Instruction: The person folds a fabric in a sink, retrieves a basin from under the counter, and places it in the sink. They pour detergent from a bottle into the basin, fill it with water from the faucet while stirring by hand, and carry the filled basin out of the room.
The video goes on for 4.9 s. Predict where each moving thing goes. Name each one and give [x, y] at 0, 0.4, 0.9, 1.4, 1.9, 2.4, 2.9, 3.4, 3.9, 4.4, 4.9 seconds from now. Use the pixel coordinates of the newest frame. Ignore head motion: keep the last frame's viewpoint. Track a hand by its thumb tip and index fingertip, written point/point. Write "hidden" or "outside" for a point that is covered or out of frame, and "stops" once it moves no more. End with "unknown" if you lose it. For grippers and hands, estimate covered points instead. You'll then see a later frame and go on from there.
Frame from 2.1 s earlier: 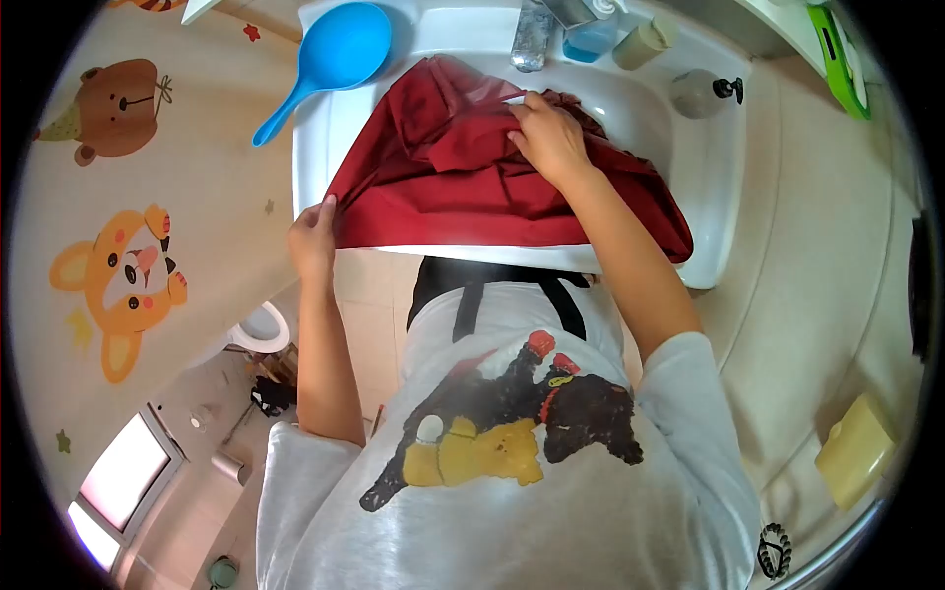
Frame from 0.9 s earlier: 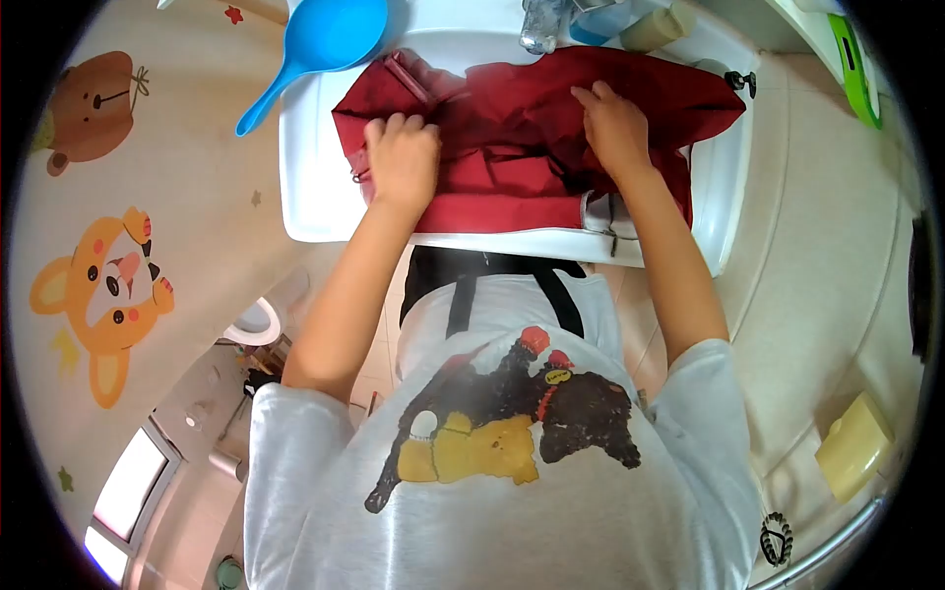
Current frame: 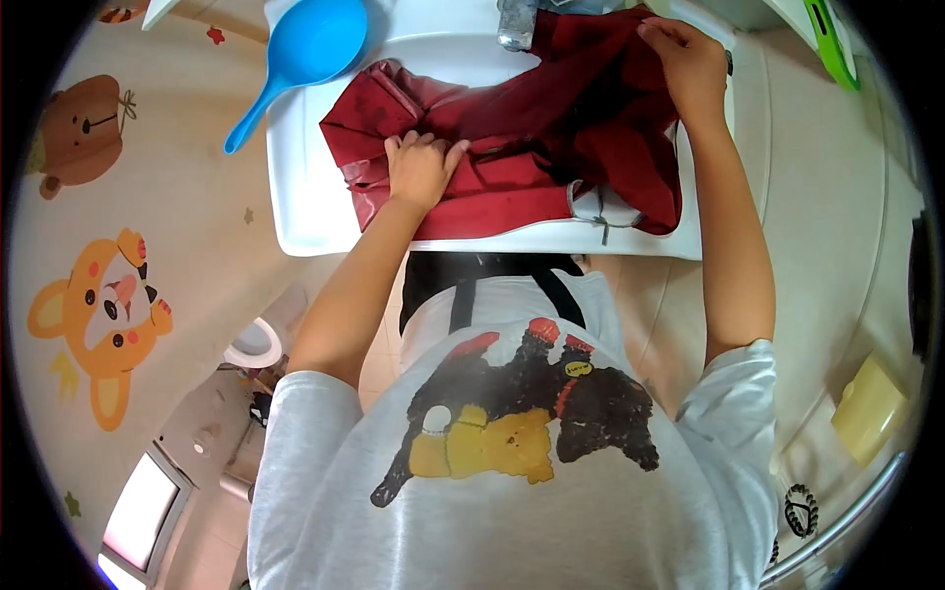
dark red garment: [517, 140] [538, 139] [513, 135] [518, 138] [501, 140] [473, 149] [523, 135] [516, 127] [505, 119] [510, 129] [492, 118]
left hand: [452, 150]/[443, 152] [427, 115]/[425, 119] [307, 46]/[301, 62] [281, 13]/[285, 21] [342, 151]/[336, 153] [285, 210]/[262, 213] [506, 129]/[492, 99] [511, 180]/[508, 141] [469, 193]/[458, 168] [381, 231]/[385, 241] [293, 215]/[396, 191]
right hand: [645, 27]/[645, 21] [669, 23]/[667, 25] [720, 18]/[723, 19] [797, 14]/[795, 18] [655, 126]/[655, 118] [575, 141]/[581, 125] [566, 158]/[548, 157] [608, 149]/[624, 145] [460, 151]/[473, 129] [572, 159]/[576, 143] [485, 170]/[504, 155]

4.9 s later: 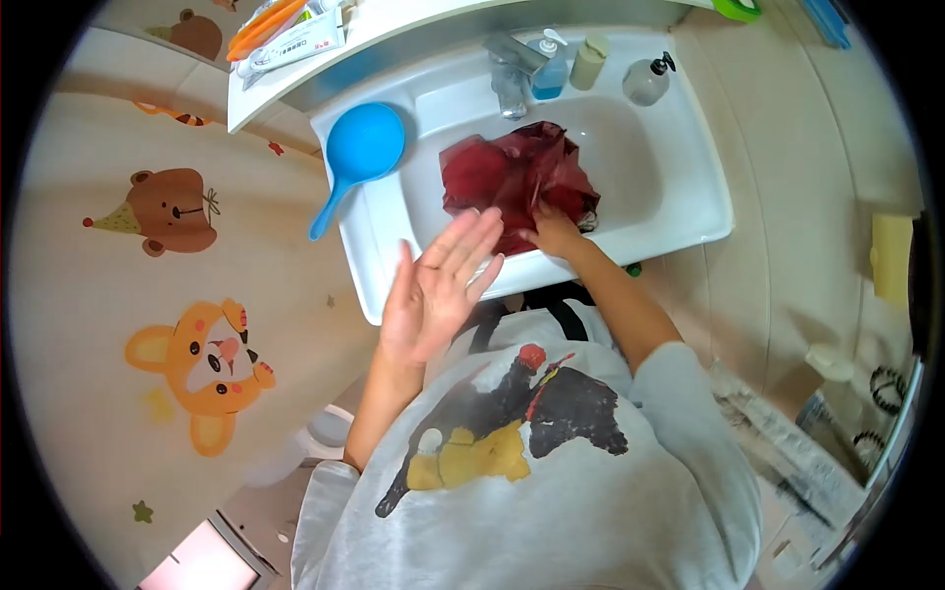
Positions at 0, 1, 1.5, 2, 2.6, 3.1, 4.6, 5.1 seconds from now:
left hand: [408, 238]/[470, 215] [537, 335]/[515, 359] [539, 440]/[515, 455] [445, 477]/[446, 485] [418, 500]/[424, 504] [427, 534]/[471, 530] [249, 454]/[259, 434] [270, 491]/[266, 467]
right hand: [524, 223]/[535, 207] [542, 485]/[523, 487] [550, 486]/[544, 485] [572, 487]/[568, 486] [618, 455]/[617, 453] [518, 528]/[492, 512] [255, 471]/[264, 457] [262, 456]/[267, 453]

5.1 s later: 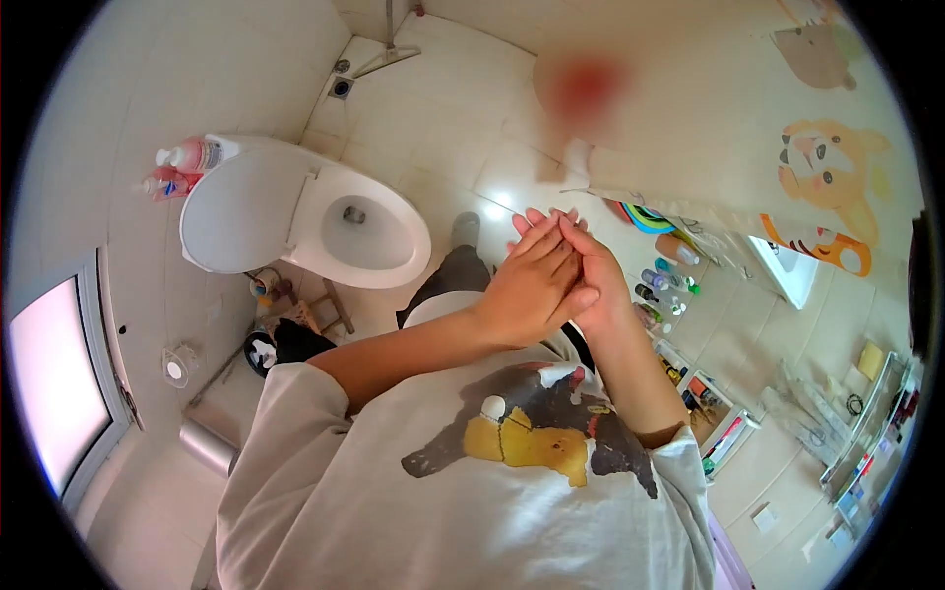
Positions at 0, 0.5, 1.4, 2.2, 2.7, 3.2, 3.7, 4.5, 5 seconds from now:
peach plastic basin: hidden hidden hidden [652, 211] [629, 216] [640, 221] [626, 242] [628, 261] [656, 306]
pale blue basin with cartoon print: hidden hidden hidden hidden hidden [618, 253] hidden hidden [662, 269]
stack of colorful basins: [647, 218] [647, 218] [647, 218] [644, 219] [621, 222] [617, 237] [604, 244] [611, 254] [611, 254]
white embossed cabinet door: [671, 202] [671, 202] [671, 202] [671, 202] [671, 202] [671, 202] [671, 202] [641, 219] [668, 219]
left hand: [591, 294]/[587, 240] [582, 310]/[592, 283] [628, 326]/[615, 319] [629, 216]/[639, 209] [617, 236]/[627, 225] [588, 252]/[598, 244] [568, 277]/[577, 269] [636, 257]/[638, 252] [664, 257]/[665, 251]
right hand: [585, 214]/[552, 213] [597, 239]/[574, 239] [656, 363]/[649, 368] [653, 259]/[652, 259] [630, 245]/[635, 235] [606, 270]/[611, 259] [575, 294]/[588, 282] [628, 299]/[629, 305] [649, 339]/[652, 344]

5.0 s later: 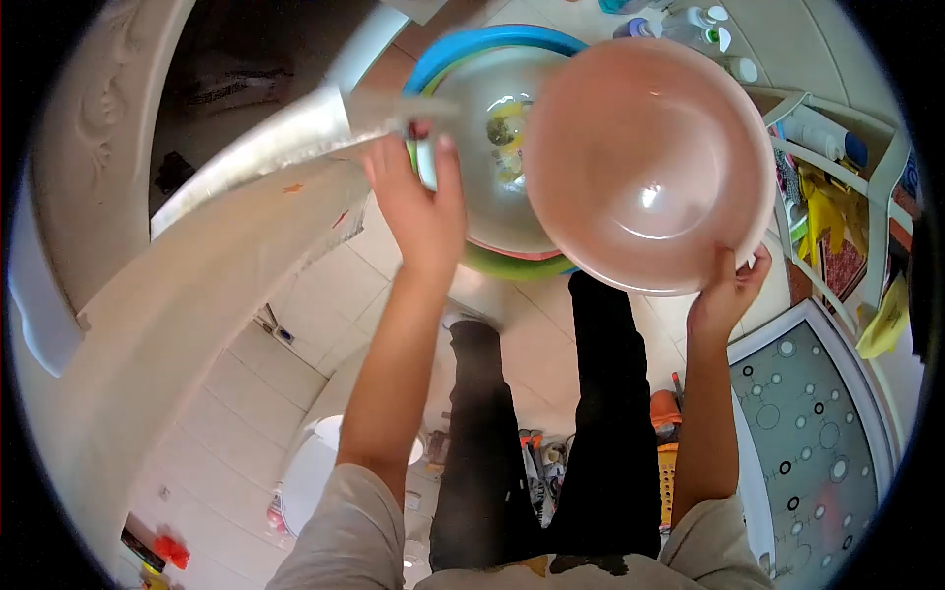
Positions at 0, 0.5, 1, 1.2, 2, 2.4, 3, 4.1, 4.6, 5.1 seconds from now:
peach plastic basin: [650, 165] [699, 206] [692, 206] [615, 221] [646, 216] [714, 278] [704, 284] hidden hidden hidden
pale blue basin with cartoon print: [495, 147] [521, 151] [498, 177] [472, 220] [474, 149] [522, 147] [466, 37] hidden hidden hidden
stack of colorful basins: [495, 162] [495, 162] [495, 162] [495, 162] [495, 162] [521, 154] [490, 61] [323, 104] stops
white embossed cabinet door: [303, 140] [298, 103] [298, 103] [298, 103] [298, 103] [298, 103] [298, 103] [298, 103] hidden hidden
left hand: [444, 144]/[425, 132] [455, 188]/[427, 178] [443, 241]/[441, 227] [439, 284]/[433, 274] [478, 275]/[497, 276] [517, 259]/[550, 248] [403, 137]/[425, 138] [412, 533]/[427, 519] unknown
right hand: [723, 243]/[743, 235] [741, 294]/[747, 291] [745, 314]/[753, 296] [677, 332]/[670, 307] [701, 360]/[730, 332] [746, 374]/[757, 354] [748, 393]/[761, 362] unknown

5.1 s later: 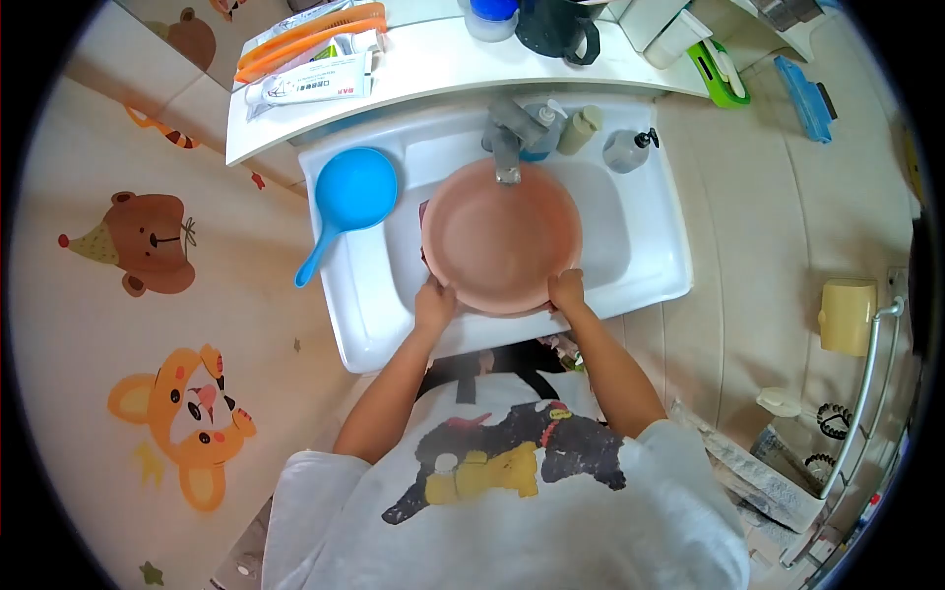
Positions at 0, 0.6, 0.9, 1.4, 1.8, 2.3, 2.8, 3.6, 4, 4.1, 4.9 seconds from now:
left hand: [451, 282]/[446, 281] [392, 337]/[407, 353] [220, 587]/[204, 583] unknown
right hand: [548, 275]/[558, 283] [537, 117]/[532, 149] [544, 130]/[534, 154] unknown

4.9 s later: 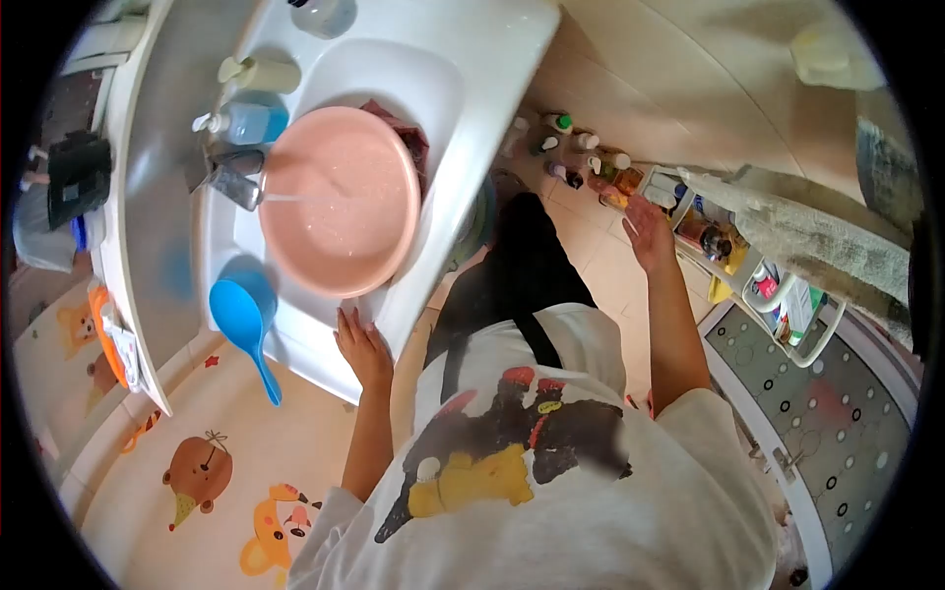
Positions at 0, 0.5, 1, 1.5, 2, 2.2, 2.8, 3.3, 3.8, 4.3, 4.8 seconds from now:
white embossed cabinet door: hidden hidden hidden hidden hidden [442, 298] [434, 304] [430, 321] hidden hidden hidden
orange detergent bottle with white cap: [514, 139] [514, 139] [514, 139] [521, 153] [527, 166] [536, 189] [585, 246] [586, 258] [534, 354] [380, 584] [353, 560]
left hand: [367, 327]/[352, 314] [367, 331]/[361, 322] [373, 331]/[360, 321] [367, 340]/[355, 327] [373, 334]/[355, 325] [425, 344]/[411, 337] [451, 257]/[456, 263] [452, 265]/[452, 265] [548, 354]/[534, 315] [431, 447]/[399, 443] [417, 403]/[399, 380]
right hand: [649, 206]/[635, 198] [553, 193]/[550, 196] [505, 143]/[506, 143] [514, 145]/[521, 145] [527, 182]/[546, 169] [549, 213]/[555, 200] [591, 262]/[602, 256] [599, 275]/[607, 274] [597, 337]/[600, 329] [527, 430]/[523, 415] [501, 409]/[493, 390]

